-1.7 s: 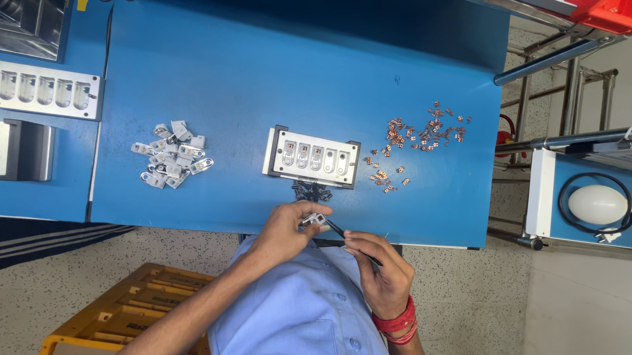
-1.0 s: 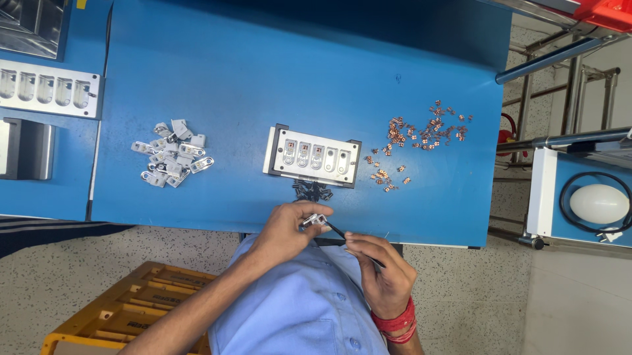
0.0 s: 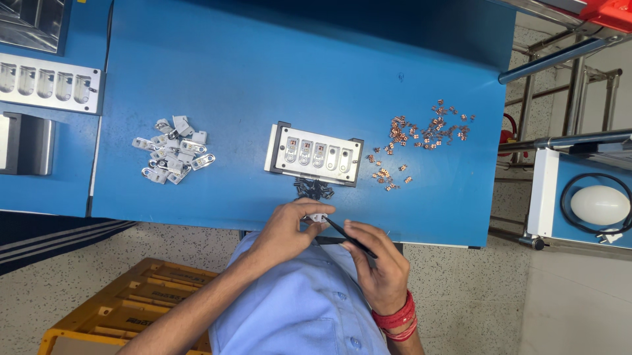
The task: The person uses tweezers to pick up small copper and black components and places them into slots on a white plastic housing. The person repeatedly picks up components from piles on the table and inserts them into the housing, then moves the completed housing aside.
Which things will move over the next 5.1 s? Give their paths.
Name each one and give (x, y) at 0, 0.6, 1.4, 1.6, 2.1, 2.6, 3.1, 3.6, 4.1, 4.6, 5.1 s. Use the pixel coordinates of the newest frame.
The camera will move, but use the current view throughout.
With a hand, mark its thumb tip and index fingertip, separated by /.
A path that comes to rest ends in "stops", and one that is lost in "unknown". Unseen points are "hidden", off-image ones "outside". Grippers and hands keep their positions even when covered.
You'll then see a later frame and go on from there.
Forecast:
black tweezers: (351, 238) (359, 230) (358, 230) (358, 231) (358, 230) (361, 226) (367, 225) (367, 232) (389, 238) (407, 251) (415, 206)
white plastic housing: (316, 218) (317, 221) (316, 219) (316, 219) (317, 220) (319, 222) (322, 224) (324, 224) (325, 194) (334, 157) (327, 156)
left hand: (323, 226)/(333, 210) (332, 231)/(333, 212) (331, 229)/(333, 211) (331, 229)/(334, 211) (331, 229)/(334, 211) (334, 233)/(332, 211) (339, 240)/(334, 217) (337, 237)/(337, 218) (336, 206)/(329, 188) (338, 173)/(328, 142) (300, 213)/(302, 201)
right hand: (344, 244)/(348, 228) (356, 232)/(355, 216) (357, 231)/(356, 223) (357, 231)/(356, 223) (356, 231)/(354, 223) (355, 232)/(359, 215) (362, 228)/(360, 217) (363, 234)/(362, 225) (383, 237)/(385, 229) (409, 252)/(404, 244) (402, 203)/(403, 202)

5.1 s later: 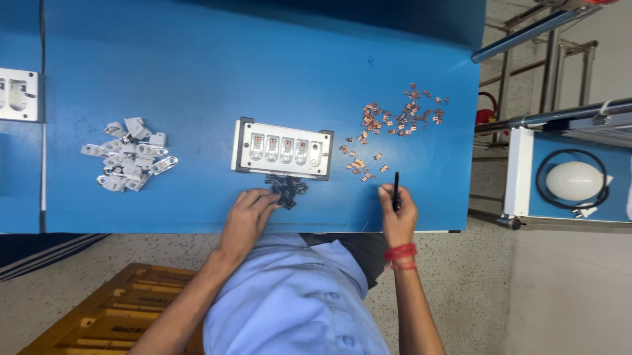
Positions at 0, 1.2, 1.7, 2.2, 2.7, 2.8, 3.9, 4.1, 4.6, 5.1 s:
black tweezers: (396, 191) (300, 229) (337, 236) (328, 212) (329, 213) (326, 214) (355, 221) (350, 210) (341, 226) (340, 214)
white plastic housing: hidden hidden (184, 143) (299, 213) (299, 211) (296, 207) (305, 203) (321, 214) (299, 205) (295, 178)
small black component: (278, 200) (284, 221) (313, 232) hidden hidden hidden (326, 215) hidden hidden hidden
left hand: (277, 207)/(278, 195) (285, 219)/(291, 206) (207, 151)/(186, 135) (303, 222)/(307, 207) (301, 225)/(308, 203) (299, 220)/(307, 195) (307, 210)/(318, 193) (315, 231)/(331, 204) (312, 214)/(313, 200) (304, 189)/(300, 172)
right hand: (382, 190)/(384, 188) (284, 231)/(288, 208) (315, 240)/(322, 227) (304, 219)/(313, 213) (303, 218)/(313, 210) (305, 216)/(313, 204) (330, 225)/(341, 208) (326, 217)/(336, 206) (348, 236)/(347, 230) (348, 223)/(351, 217)

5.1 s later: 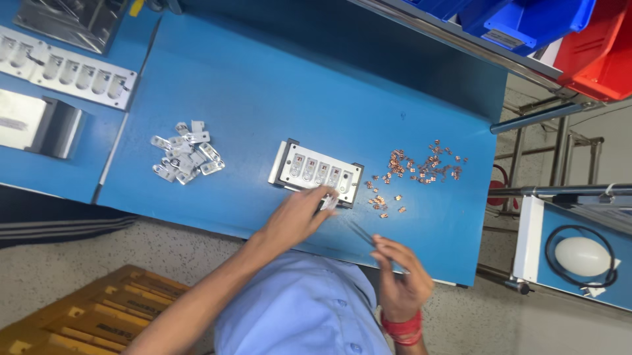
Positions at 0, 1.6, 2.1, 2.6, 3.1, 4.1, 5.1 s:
black tweezers: (367, 239) hidden hidden hidden (382, 259) (390, 217) (373, 231)
five-slot metal fixture plate: (320, 174) outside outside outside hidden hidden hidden
five-slot metal fixture plate: (86, 77) (86, 77) (86, 77) (104, 77) (243, 141) (314, 173) (314, 173)
left hand: (334, 214)/(332, 198) outside outside (139, 76)/(137, 56) (246, 166)/(258, 120) (332, 222)/(334, 205) (328, 229)/(330, 217)

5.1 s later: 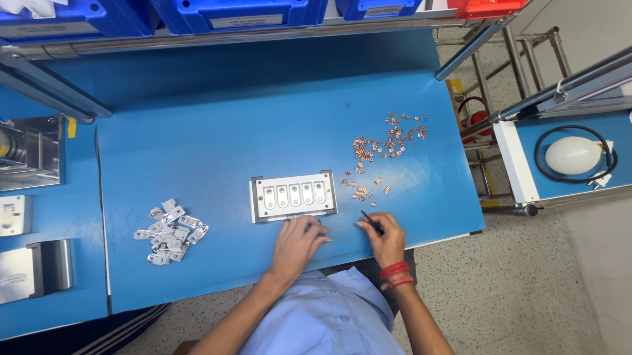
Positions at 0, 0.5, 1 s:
black tweezers: (372, 223) (339, 257) (325, 274)
small black component: (318, 230) (322, 255) (309, 277)
left hand: (327, 243)/(323, 232) (317, 255)/(324, 247) (199, 240)/(177, 230)
right hand: (359, 224)/(365, 218) (329, 259)/(328, 247) (310, 287)/(312, 272)

